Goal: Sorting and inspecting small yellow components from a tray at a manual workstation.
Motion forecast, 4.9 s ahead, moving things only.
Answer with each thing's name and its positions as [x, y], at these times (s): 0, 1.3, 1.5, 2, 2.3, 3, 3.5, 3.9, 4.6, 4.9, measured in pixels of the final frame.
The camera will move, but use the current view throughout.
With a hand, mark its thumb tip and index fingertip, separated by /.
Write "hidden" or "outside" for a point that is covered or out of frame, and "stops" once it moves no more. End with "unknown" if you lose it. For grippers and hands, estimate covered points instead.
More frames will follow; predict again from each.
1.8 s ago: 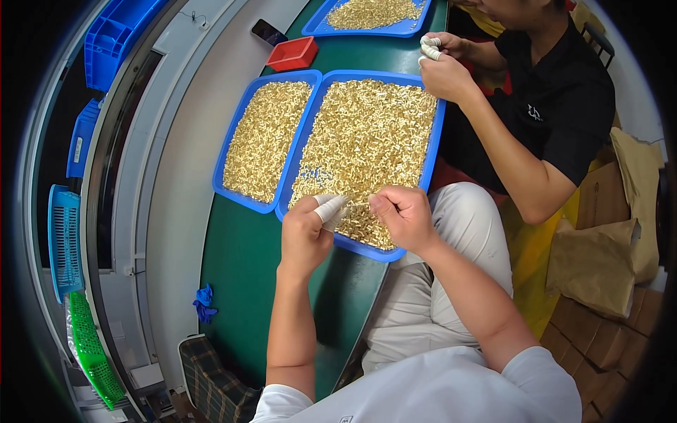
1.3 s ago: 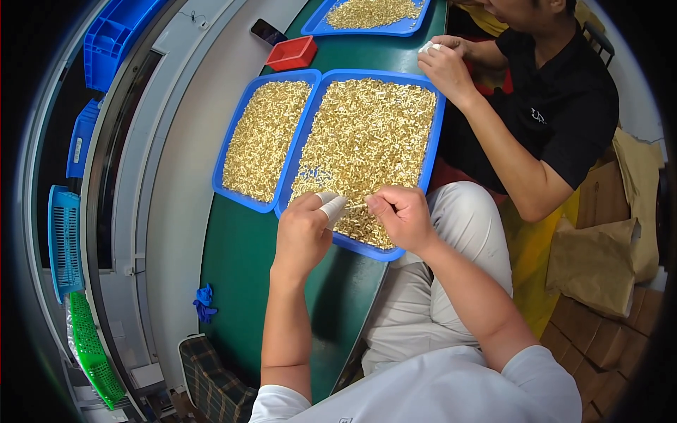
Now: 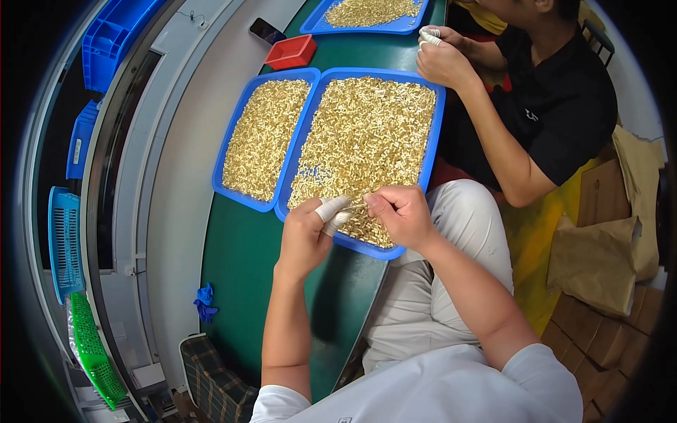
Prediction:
thin metal pin tool: [358, 204] [363, 198] [368, 193] [362, 193] [363, 197] [366, 200] [323, 149] [268, 132] hidden hidden
left hand: [342, 213]/[344, 201] [362, 215]/[355, 194] [364, 210]/[359, 194] [344, 198]/[342, 188] [345, 201]/[342, 189] [350, 201]/[349, 192] [349, 200]/[351, 183] [358, 198]/[362, 184] [351, 199]/[355, 187] [341, 196]/[346, 184]
right hand: [368, 196]/[375, 212] [372, 195]/[373, 212] [381, 187]/[377, 204] [379, 187]/[377, 205] [376, 189]/[376, 206] [379, 191]/[380, 207] [333, 139]/[346, 159] [271, 121]/[290, 126] outside outside

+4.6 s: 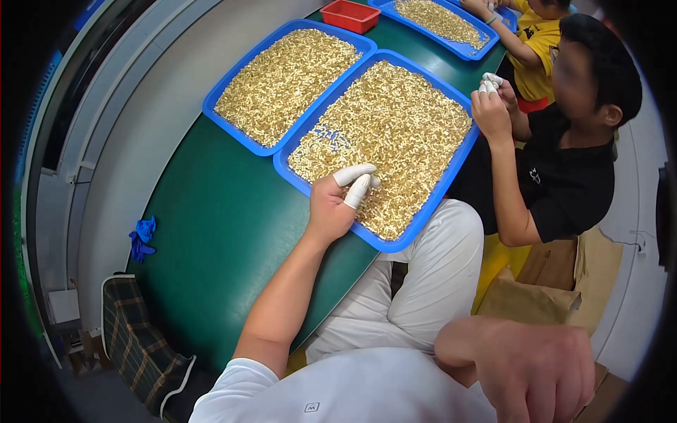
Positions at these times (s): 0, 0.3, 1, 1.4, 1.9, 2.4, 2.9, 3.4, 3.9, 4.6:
thin metal pin tool: hidden hidden hidden [536, 346] [398, 182] [391, 173] [382, 182] [381, 188] [384, 183] [378, 185]
left hand: [367, 178]/[375, 168] [359, 171]/[368, 162] [333, 182]/[326, 153] [377, 184]/[382, 163] [375, 186]/[379, 173] [366, 176]/[368, 165] [361, 181]/[364, 169] [372, 191]/[377, 178] [366, 180]/[373, 165] [358, 183]/[365, 174]
right hand: [593, 395]/[561, 407] [594, 393]/[558, 408] [591, 371]/[557, 385] [545, 308]/[510, 332] [419, 179]/[400, 195] [410, 171]/[393, 188] [399, 181]/[389, 196] [394, 182]/[386, 198] [401, 183]/[390, 199] [396, 182]/[389, 199]

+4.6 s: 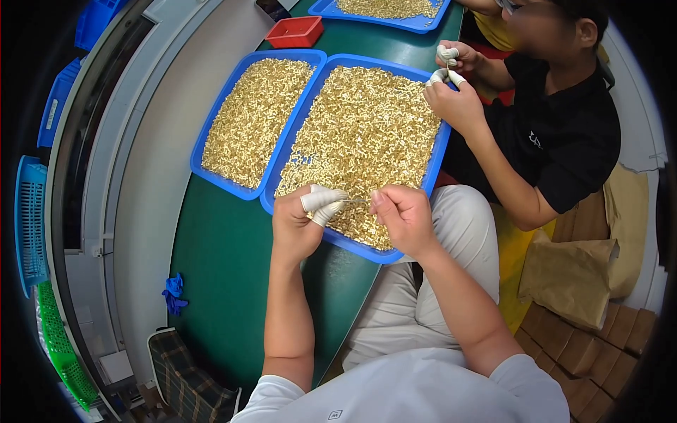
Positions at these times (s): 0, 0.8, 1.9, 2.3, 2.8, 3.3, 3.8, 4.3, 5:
thin metal pin tool: [360, 200] [363, 198] [365, 192] [362, 200] [368, 198] [365, 156] [251, 104] [385, 170] [370, 181]
left hand: [340, 203]/[343, 193] [351, 201]/[349, 194] [351, 199]/[347, 184] [352, 205]/[344, 192] [361, 203]/[354, 194] [347, 176]/[365, 182] [366, 181]/[370, 188] [385, 203]/[379, 180] [346, 185]/[346, 174]
right hand: [375, 192]/[375, 209] [374, 192]/[373, 209] [384, 187]/[379, 205] [377, 192]/[375, 210] [382, 190]/[378, 207] [377, 134]/[376, 160] [253, 88]/[275, 98] [400, 152]/[390, 166] [391, 179]/[383, 192]

